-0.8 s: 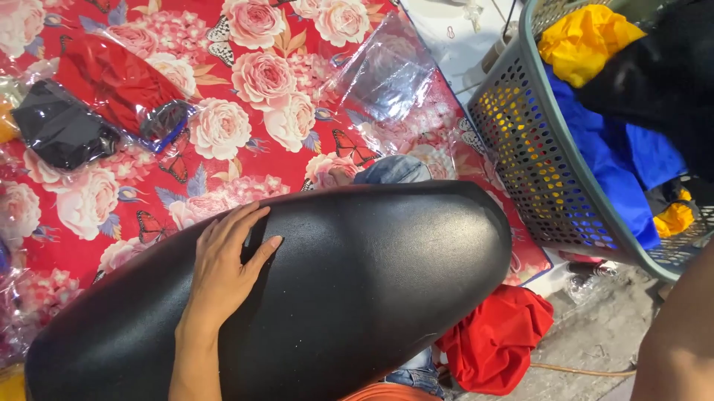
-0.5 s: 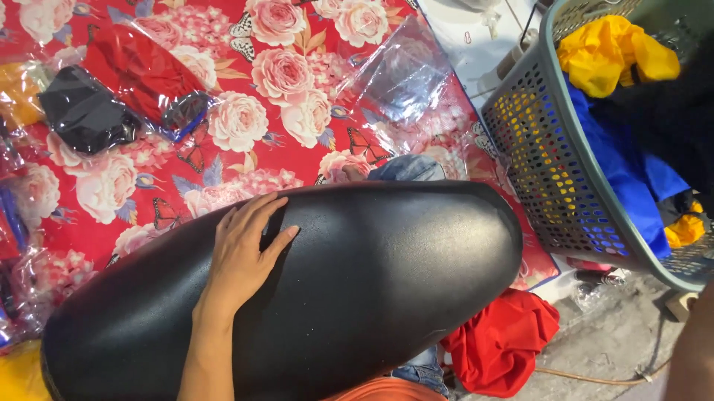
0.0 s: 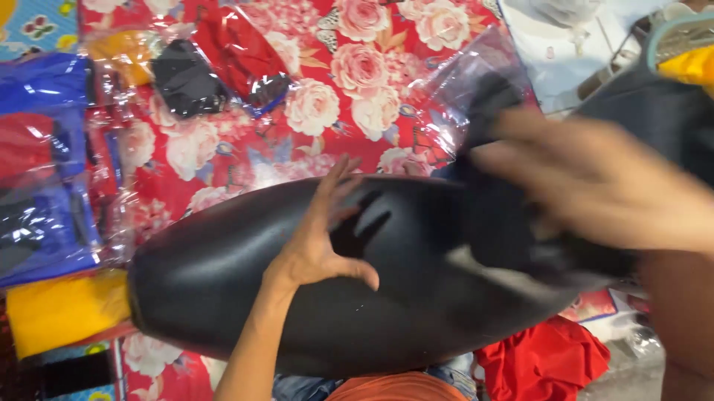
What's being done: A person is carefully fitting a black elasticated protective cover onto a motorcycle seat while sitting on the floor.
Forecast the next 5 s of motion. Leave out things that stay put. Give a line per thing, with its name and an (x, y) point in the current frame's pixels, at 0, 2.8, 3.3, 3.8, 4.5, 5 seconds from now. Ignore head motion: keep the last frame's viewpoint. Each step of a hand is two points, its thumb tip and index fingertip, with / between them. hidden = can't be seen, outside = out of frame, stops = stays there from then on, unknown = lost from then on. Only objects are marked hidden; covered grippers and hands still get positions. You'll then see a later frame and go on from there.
black elasticated seat cover: (569, 167) (383, 199) (385, 226) (385, 237) stops
left hand: (374, 280)/(343, 160) (143, 340)/(99, 273) (191, 357)/(170, 357) (324, 281)/(330, 274) (359, 291)/(357, 277) (342, 290)/(348, 290)
right hand: (456, 171)/(450, 185) (600, 208)/(593, 190) (464, 286)/(471, 267) (379, 258)/(365, 258) (388, 304)/(364, 284) (366, 313)/(357, 296)

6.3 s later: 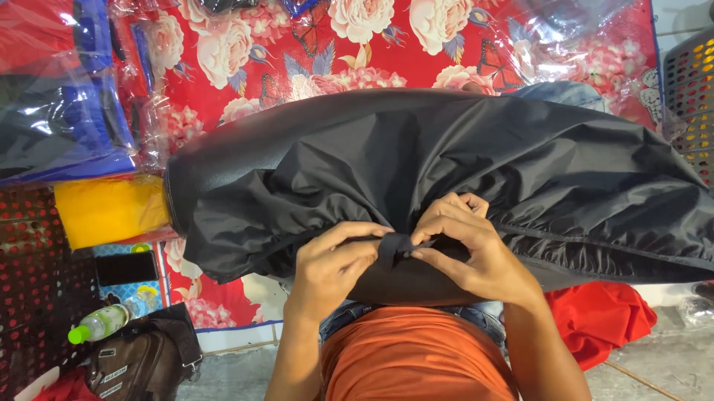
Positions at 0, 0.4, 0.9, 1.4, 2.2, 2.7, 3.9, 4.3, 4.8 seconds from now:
black elasticated seat cover: (441, 184) (438, 181) (441, 180) (437, 184) (435, 187) (431, 187) (426, 190) stops
left hand: (381, 245)/(386, 245) (350, 224)/(378, 234) (390, 247)/(395, 236) (389, 224)/(400, 232) (335, 237)/(341, 252) (358, 240)/(367, 235) (359, 247)/(361, 254) (372, 258)/(374, 253) (398, 264)/(384, 270)
right hand: (416, 249)/(411, 244) (435, 211)/(431, 231) (428, 212)/(428, 234) (434, 220)/(424, 234) (507, 225)/(510, 247) (480, 231)/(484, 239) (468, 223)/(462, 231) (458, 242)/(455, 241) (462, 236)/(458, 250)

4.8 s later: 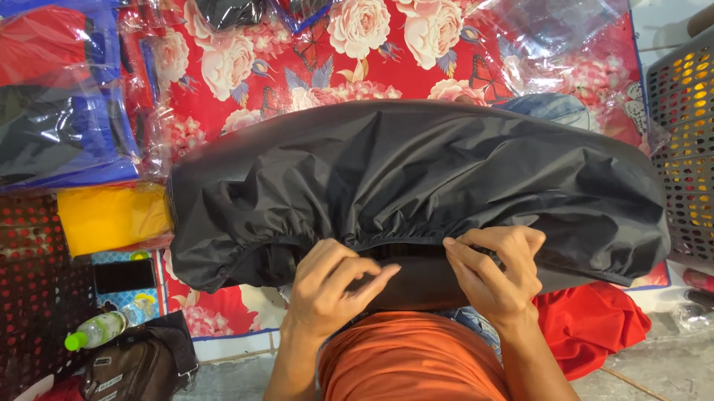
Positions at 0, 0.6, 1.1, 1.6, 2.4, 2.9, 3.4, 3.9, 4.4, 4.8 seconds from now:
black elasticated seat cover: (415, 187) (402, 194) (391, 198) (394, 202) (394, 205) (393, 205) (395, 199) (392, 201) (385, 204) (373, 211)
left hand: (390, 263)/(377, 268) (389, 239)/(397, 245) (347, 245)/(354, 249) (334, 252)/(341, 254) (350, 243)/(350, 250) (340, 246)/(341, 251) (370, 249)/(378, 248) (420, 247)/(430, 249) (371, 241)/(379, 247) (375, 272)/(374, 268)
right hand: (452, 234)/(448, 247) (459, 233)/(458, 239) (484, 235)/(491, 244) (500, 235)/(505, 249) (470, 237)/(480, 251) (472, 239)/(478, 247) (455, 242)/(457, 245) (454, 244)/(453, 256) (494, 236)/(492, 250) (456, 268)/(456, 257)

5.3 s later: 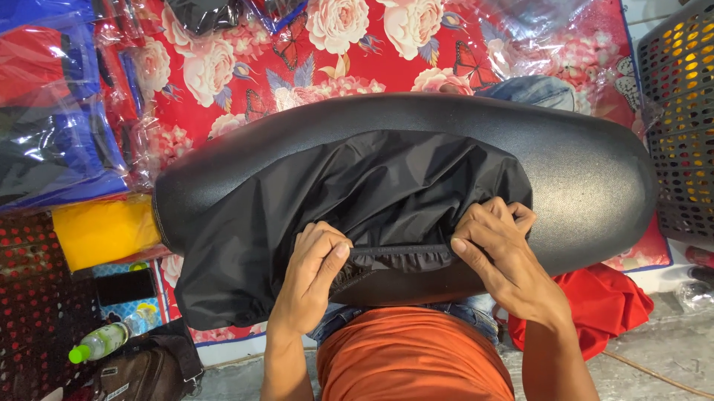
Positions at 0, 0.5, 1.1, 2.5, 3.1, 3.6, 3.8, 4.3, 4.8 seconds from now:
black elasticated seat cover: (357, 209) (357, 208) (357, 209) (347, 210) (339, 214) (336, 217) (342, 215) (354, 211) (320, 240)
left hand: (344, 249)/(352, 257) (367, 264)/(362, 259) (347, 255)/(358, 265) (407, 265)/(408, 245) (350, 244)/(361, 253) (308, 244)/(313, 256) (300, 241)/(307, 252) (350, 233)/(366, 220) (321, 255)/(328, 273)
right hand: (456, 245)/(455, 257) (452, 251)/(451, 255) (445, 245)/(448, 251) (421, 252)/(422, 258) (470, 230)/(470, 251) (475, 233)/(474, 256) (476, 238)/(476, 262) (463, 263)/(467, 276) (441, 257)/(440, 276)

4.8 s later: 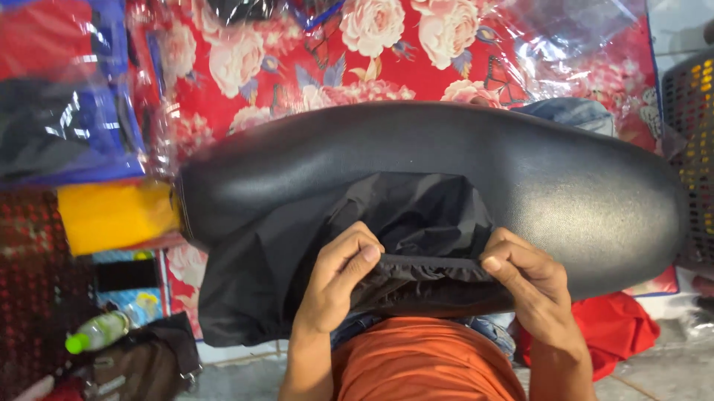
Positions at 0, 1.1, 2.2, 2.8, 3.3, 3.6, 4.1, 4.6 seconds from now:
black elasticated seat cover: (368, 234) (402, 218) (439, 210) (424, 233) (384, 242) (399, 244) (429, 242) (404, 243)
left hand: (375, 248)/(378, 267) (434, 251)/(439, 238) (446, 255)/(449, 262) (378, 245)/(380, 255) (396, 255)/(402, 246) (401, 261)/(404, 258) (408, 273)/(405, 271) (379, 256)/(396, 268)
right hand: (488, 260)/(485, 279) (511, 264)/(522, 250) (542, 256)/(554, 268) (529, 239)/(526, 250) (466, 259)/(474, 242) (496, 265)/(494, 267) (528, 265)/(525, 273) (484, 267)/(494, 275)

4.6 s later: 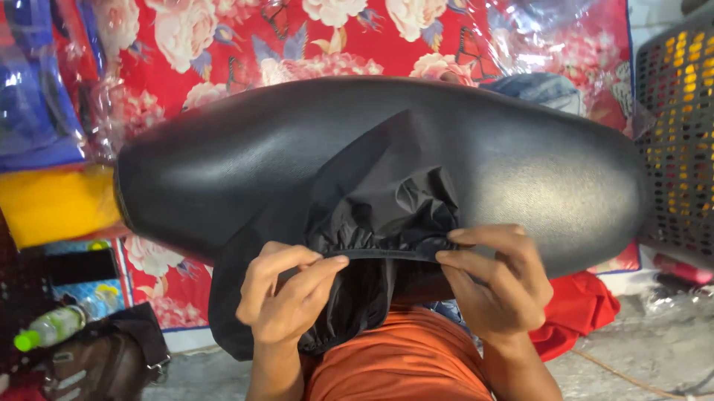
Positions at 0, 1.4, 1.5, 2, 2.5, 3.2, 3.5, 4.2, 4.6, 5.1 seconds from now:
black elasticated seat cover: (351, 228) (397, 208) (388, 207) (356, 217) (382, 222) (371, 220) (343, 226) (379, 217) (420, 216) (371, 232)
left hand: (325, 244)/(340, 256) (304, 228)/(309, 240) (297, 230)/(301, 242) (339, 248)/(338, 240) (338, 240)/(340, 254) (346, 261)/(346, 251) (284, 250)/(290, 258) (395, 272)/(408, 278) (354, 269)/(361, 286) (282, 263)/(283, 275)
right hand: (440, 252)/(448, 260) (505, 206)/(513, 222) (503, 204)/(511, 219) (431, 242)/(432, 224) (492, 243)/(477, 248) (428, 268)/(430, 247) (424, 250)/(431, 268) (494, 240)/(498, 253) (520, 247)/(525, 257) (485, 235)/(488, 254)

